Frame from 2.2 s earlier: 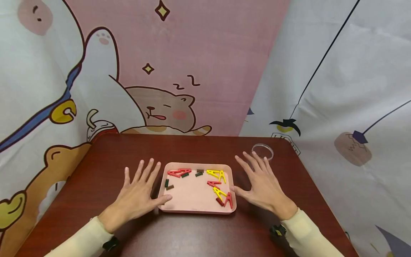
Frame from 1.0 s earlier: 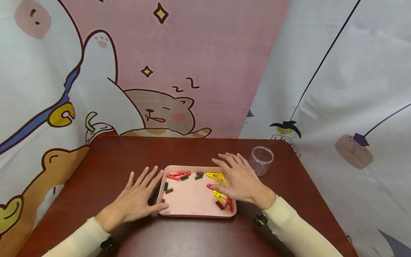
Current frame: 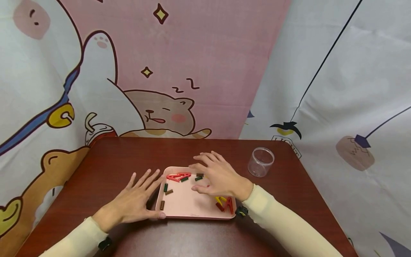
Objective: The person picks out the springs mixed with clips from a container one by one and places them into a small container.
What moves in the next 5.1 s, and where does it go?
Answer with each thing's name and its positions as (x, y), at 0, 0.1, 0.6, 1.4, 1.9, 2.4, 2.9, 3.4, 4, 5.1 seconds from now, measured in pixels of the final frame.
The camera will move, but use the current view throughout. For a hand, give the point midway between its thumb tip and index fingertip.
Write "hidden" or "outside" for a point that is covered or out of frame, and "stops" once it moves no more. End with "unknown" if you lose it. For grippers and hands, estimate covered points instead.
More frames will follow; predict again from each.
small brown spring: (162, 205) (162, 205) (162, 205) (162, 205) (162, 205) (166, 201) (168, 197) (173, 190) (186, 182) (209, 176)
right hand: (195, 179) (192, 179) (180, 186) (173, 202) (172, 206) (172, 204) (173, 200) (179, 194) (190, 184) (214, 178)

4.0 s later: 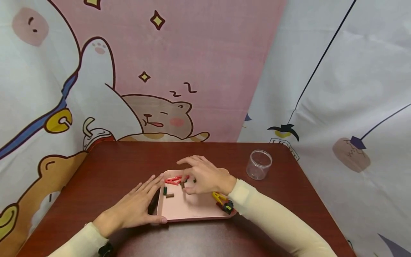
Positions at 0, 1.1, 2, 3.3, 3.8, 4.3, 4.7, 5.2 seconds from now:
small brown spring: (183, 186) (206, 179) (231, 171) (255, 156) (256, 155) hidden hidden hidden
right hand: (188, 188) (212, 181) (236, 174) (262, 158) (262, 159) (262, 155) (261, 156) (254, 157)

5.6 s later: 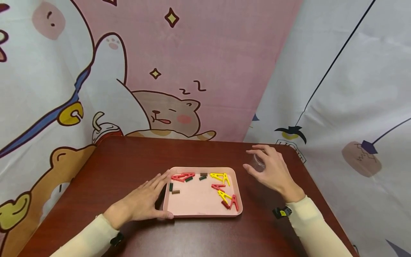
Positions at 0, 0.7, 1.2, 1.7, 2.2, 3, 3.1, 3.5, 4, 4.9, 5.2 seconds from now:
right hand: (251, 160) (229, 164) (216, 167) (205, 171) (199, 173) (190, 179) (189, 180) (185, 184) (179, 188) (180, 193) (180, 195)

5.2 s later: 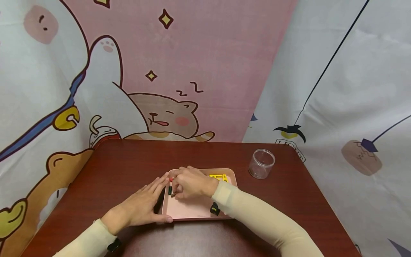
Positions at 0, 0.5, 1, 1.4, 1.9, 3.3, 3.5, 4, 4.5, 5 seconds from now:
small brown spring: (174, 195) (174, 195) (178, 192) (184, 187) (189, 185) (200, 180) (202, 180) (206, 179) (212, 176) (219, 174)
right hand: (179, 197) (180, 197) (184, 193) (190, 188) (196, 187) (205, 183) (208, 182) (212, 182) (218, 179) (225, 176)

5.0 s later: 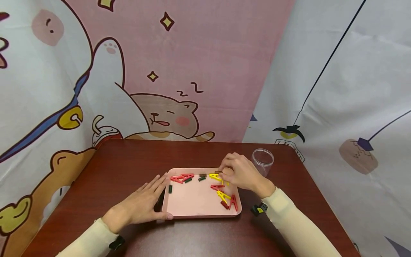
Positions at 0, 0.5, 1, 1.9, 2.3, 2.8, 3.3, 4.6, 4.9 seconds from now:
small brown spring: (218, 172) (225, 169) (232, 166) (244, 159) (249, 157) (255, 154) (261, 153) (264, 154) hidden
right hand: (224, 175) (230, 173) (238, 169) (250, 163) (255, 160) (261, 158) (266, 156) (268, 157) (267, 152)

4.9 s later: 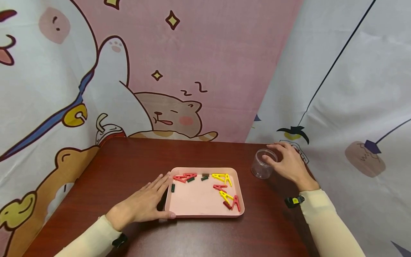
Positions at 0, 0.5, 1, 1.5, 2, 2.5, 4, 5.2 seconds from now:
right hand: (271, 153) (269, 154) (264, 156) (252, 159) (239, 161) (224, 165) (200, 173) (185, 182)

